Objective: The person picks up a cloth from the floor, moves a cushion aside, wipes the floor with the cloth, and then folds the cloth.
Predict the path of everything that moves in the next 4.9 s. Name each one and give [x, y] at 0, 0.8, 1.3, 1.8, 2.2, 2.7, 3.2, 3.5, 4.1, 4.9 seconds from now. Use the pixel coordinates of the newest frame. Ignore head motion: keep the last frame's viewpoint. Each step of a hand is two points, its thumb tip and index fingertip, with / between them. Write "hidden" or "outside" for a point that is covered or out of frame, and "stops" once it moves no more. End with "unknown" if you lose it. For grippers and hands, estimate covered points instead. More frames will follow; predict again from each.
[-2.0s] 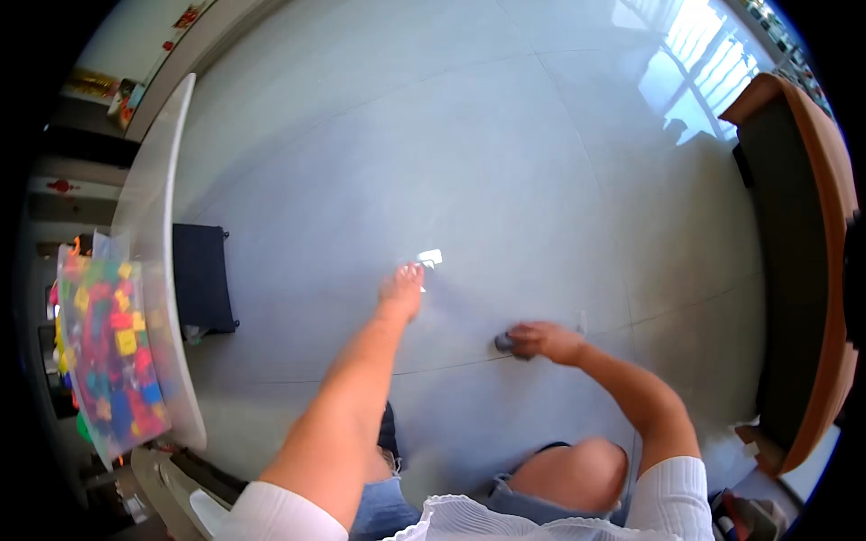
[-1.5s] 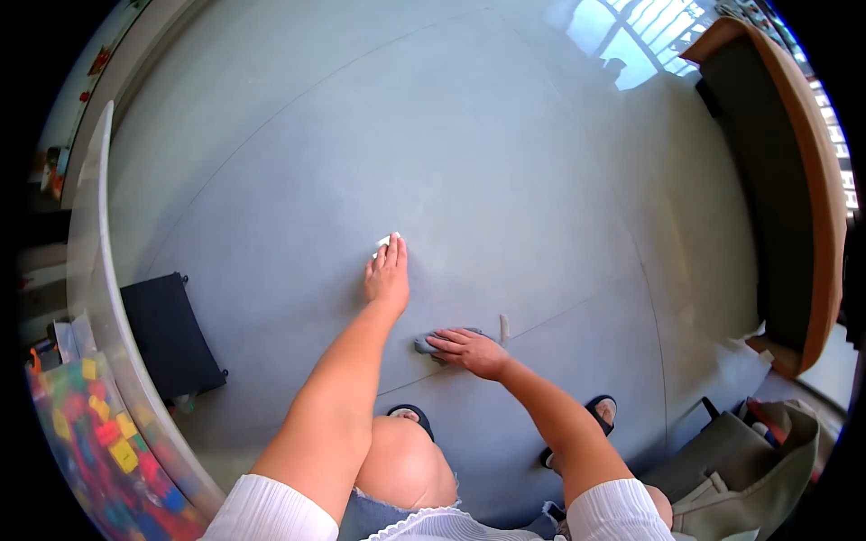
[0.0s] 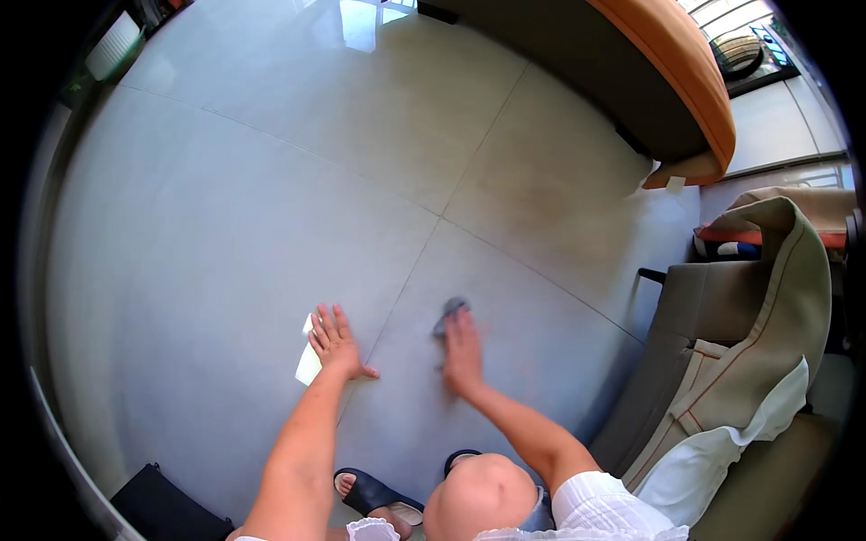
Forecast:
gray cloth: [451, 315] [483, 281] [396, 265] [358, 254] [389, 420] [412, 399] [476, 354] [594, 349] [509, 399] [430, 417]
right hand: [454, 343]/[449, 317] [488, 303]/[482, 283] [410, 284]/[396, 268] [375, 273]/[356, 256] [411, 416]/[392, 419] [429, 410]/[413, 404] [483, 374]/[477, 357] [581, 359]/[586, 343] [512, 424]/[512, 400] [442, 442]/[430, 426]

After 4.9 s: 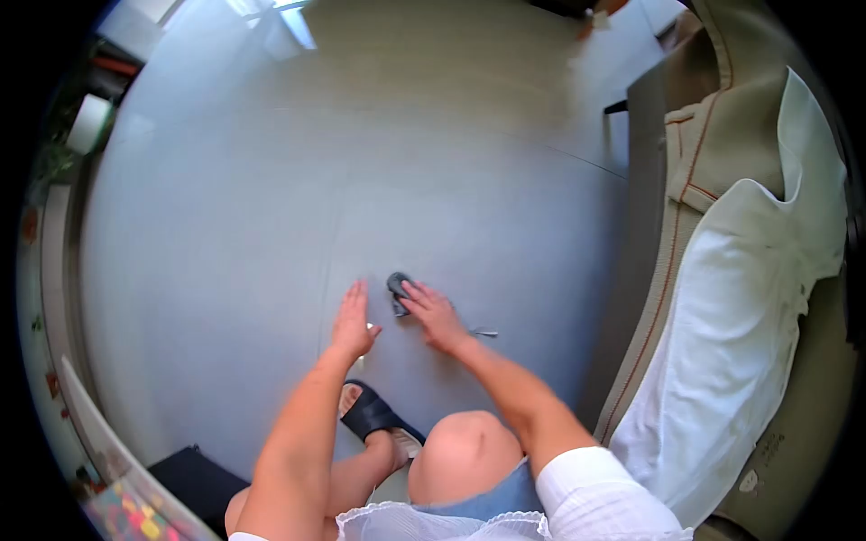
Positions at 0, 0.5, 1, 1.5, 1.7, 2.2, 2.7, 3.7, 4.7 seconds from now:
gray cloth: [399, 292] [380, 323] [361, 267] [321, 242] [321, 375] [276, 292] [270, 287] [312, 316] [296, 301]
left hand: [378, 330]/[360, 283] [367, 374]/[342, 330] [364, 395]/[330, 355] [341, 393]/[309, 359] [325, 393]/[284, 372] [330, 408]/[294, 380] [319, 414]/[291, 395] [285, 340]/[263, 315] [308, 373]/[285, 345]
right hand: [423, 323]/[400, 302] [408, 335]/[386, 327] [385, 284]/[362, 273] [344, 255]/[321, 244] [344, 374]/[328, 379] [301, 303]/[276, 295] [296, 295]/[269, 286] [338, 315]/[311, 316] [320, 300]/[293, 298]

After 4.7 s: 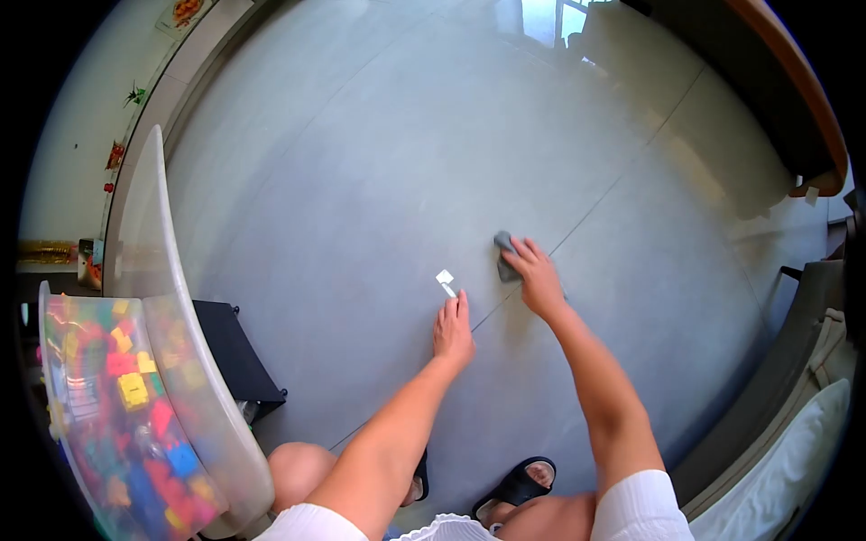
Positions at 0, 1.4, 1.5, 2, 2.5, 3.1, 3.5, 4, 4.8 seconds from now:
gray cloth: [507, 257] [588, 305] [603, 283] [643, 321] [538, 437] outside hidden hidden outside
left hand: [461, 331]/[459, 289] [483, 363]/[462, 300] [482, 363]/[461, 299] [514, 372]/[541, 327] [507, 462]/[509, 412] outside unknown
right hand: [531, 273]/[507, 253] [605, 318]/[587, 305] [616, 302]/[603, 282] [650, 340]/[648, 317] [547, 452]/[551, 423] outside unknown

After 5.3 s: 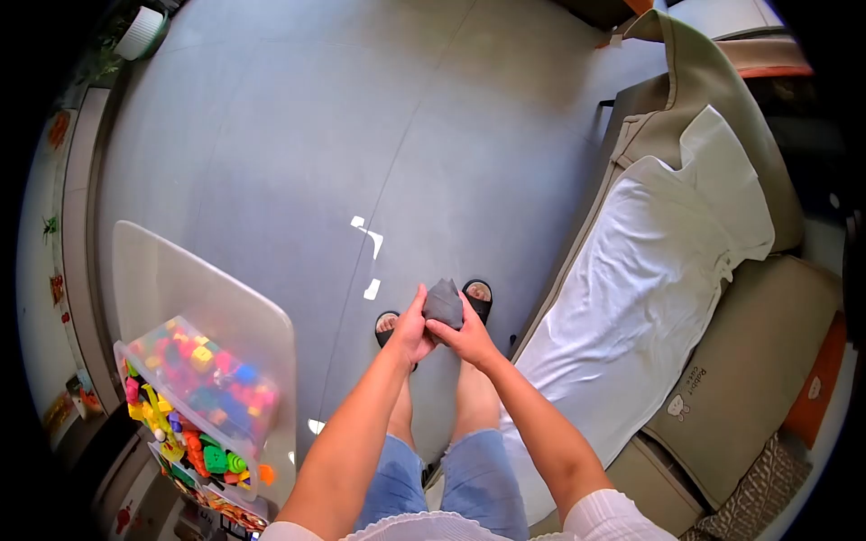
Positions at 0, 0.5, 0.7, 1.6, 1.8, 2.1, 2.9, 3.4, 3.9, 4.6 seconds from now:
gray cloth: [444, 307] [498, 199] [492, 170] [468, 197] [426, 197] [420, 267] [489, 270] [514, 281] [506, 256] [447, 239]
left hand: [416, 282]/[449, 290] [441, 232]/[428, 230] [425, 245]/[413, 241] [399, 293]/[387, 279] [389, 284]/[378, 271] [394, 306]/[382, 291] [413, 311]/[404, 295] [421, 327]/[412, 310] [412, 325]/[398, 301] [395, 331]/[370, 305]
right hand: [428, 323]/[441, 287] [495, 193]/[503, 187] [490, 180]/[505, 161] [473, 209]/[475, 192] [432, 219]/[421, 199] [431, 278]/[419, 266] [487, 288]/[487, 269] [503, 295]/[513, 278] [501, 270]/[508, 254] [456, 252]/[448, 243]

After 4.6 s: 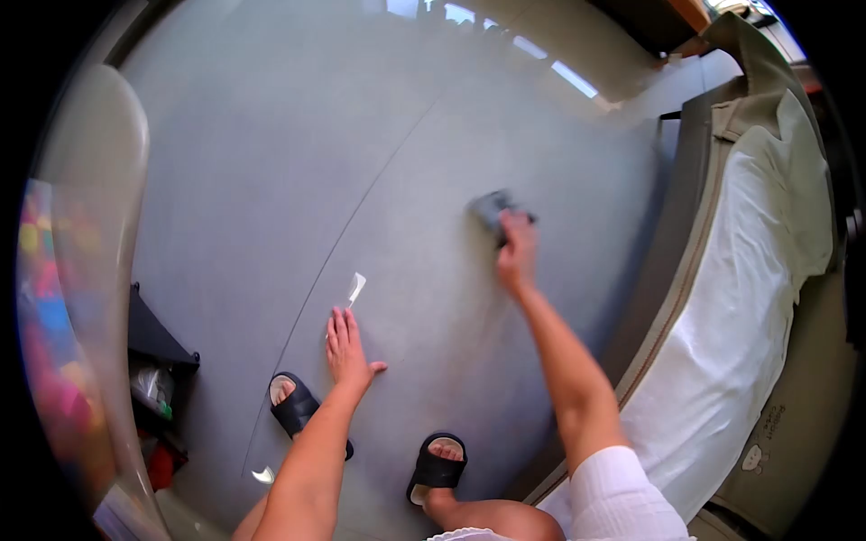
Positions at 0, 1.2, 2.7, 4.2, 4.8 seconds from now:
gray cloth: [499, 215] [362, 362] [463, 336] [416, 210] [447, 356]
left hand: [381, 363]/[348, 308] [352, 390]/[312, 353] [405, 400]/[391, 353] [409, 361]/[397, 309] [435, 392]/[428, 342]
right hand: [509, 238]/[501, 220] [388, 370]/[368, 375] [471, 370]/[456, 349] [433, 237]/[424, 219] [460, 378]/[455, 361]

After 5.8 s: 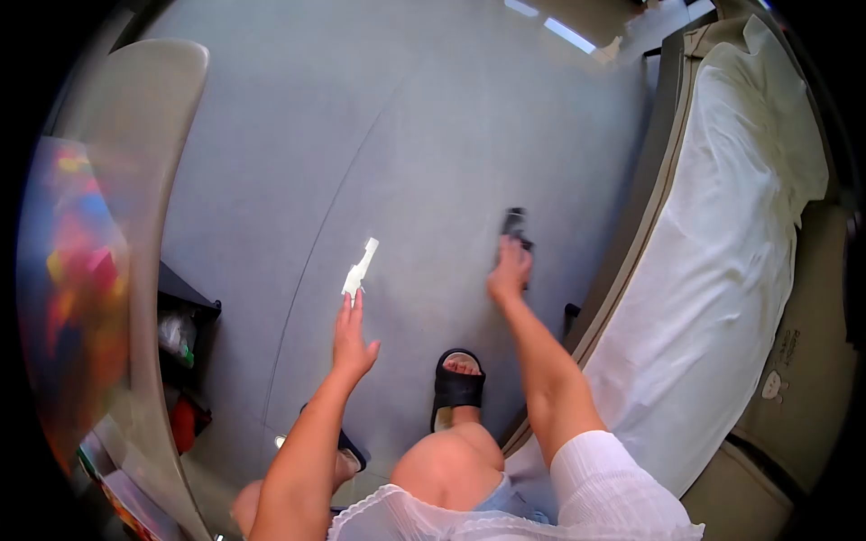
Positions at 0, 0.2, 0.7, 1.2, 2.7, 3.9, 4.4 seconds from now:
gray cloth: [516, 237] [403, 297] [508, 325] [412, 348] [372, 252] [327, 367] [340, 359]
left hand: [376, 342]/[356, 290] [356, 336]/[340, 286] [346, 394]/[333, 343] [358, 360]/[349, 312] [339, 366]/[315, 326] [300, 385]/[268, 357] [328, 409]/[303, 376]
right hand: [498, 269]/[504, 236] [420, 332]/[399, 310] [495, 352]/[509, 320] [424, 368]/[419, 350] [385, 275]/[370, 259] [328, 385]/[318, 382] [359, 381]/[337, 366]

